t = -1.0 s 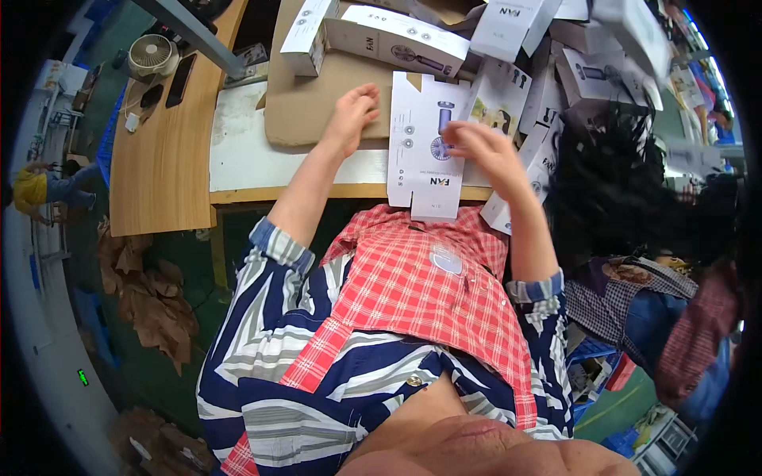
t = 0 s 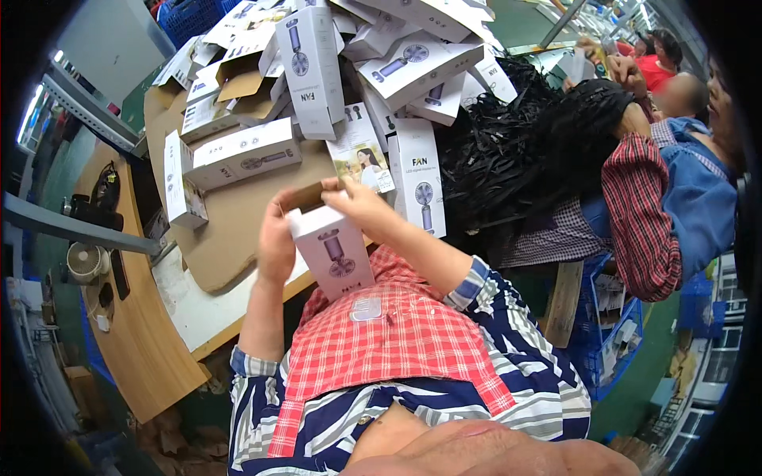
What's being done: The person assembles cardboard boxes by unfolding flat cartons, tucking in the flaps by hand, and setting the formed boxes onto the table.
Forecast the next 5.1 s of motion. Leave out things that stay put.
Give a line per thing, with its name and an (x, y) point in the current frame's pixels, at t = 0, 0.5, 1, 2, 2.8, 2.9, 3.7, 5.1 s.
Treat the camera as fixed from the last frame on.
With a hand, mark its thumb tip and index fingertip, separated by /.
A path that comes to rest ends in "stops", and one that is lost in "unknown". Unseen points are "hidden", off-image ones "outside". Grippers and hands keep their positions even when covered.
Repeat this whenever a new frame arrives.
white FAN carton: (419, 181) (419, 181) (419, 181) (407, 183) (400, 159) (395, 150) (331, 19) outside
left hand: (286, 217)/(292, 190) (302, 227)/(308, 208) (296, 229)/(310, 220) (361, 212)/(361, 208) (350, 235)/(346, 205) (339, 234)/(333, 206) (354, 190)/(349, 173) (349, 229)/(348, 200)
right hand: (321, 193)/(317, 180) (332, 212)/(316, 204) (334, 236)/(317, 206) (419, 206)/(424, 193) (421, 203)/(426, 178) (421, 191)/(426, 167) (367, 23)/(379, 5) outside

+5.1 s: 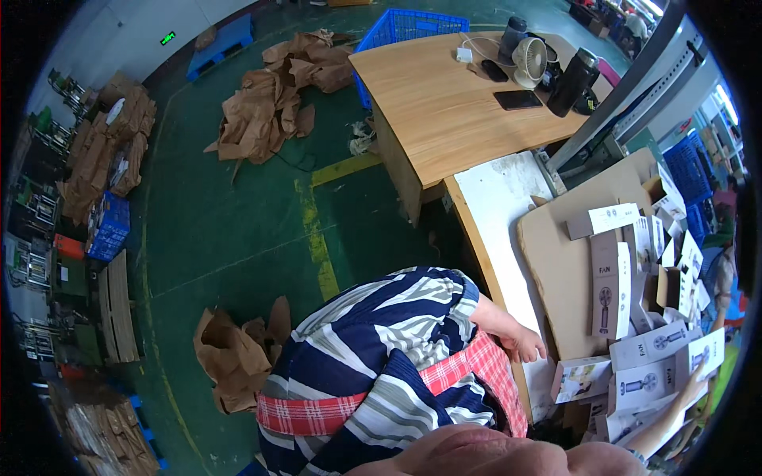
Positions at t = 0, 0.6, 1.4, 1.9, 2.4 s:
left hand: (526, 362)/(544, 360) (528, 357)/(532, 351) (520, 357)/(530, 360) (520, 358)/(529, 358) (537, 384)/(544, 396)
right hand: (703, 359)/(707, 369) (703, 351)/(712, 342) (657, 339)/(670, 319) (652, 361)/(660, 338) (688, 381)/(726, 327)

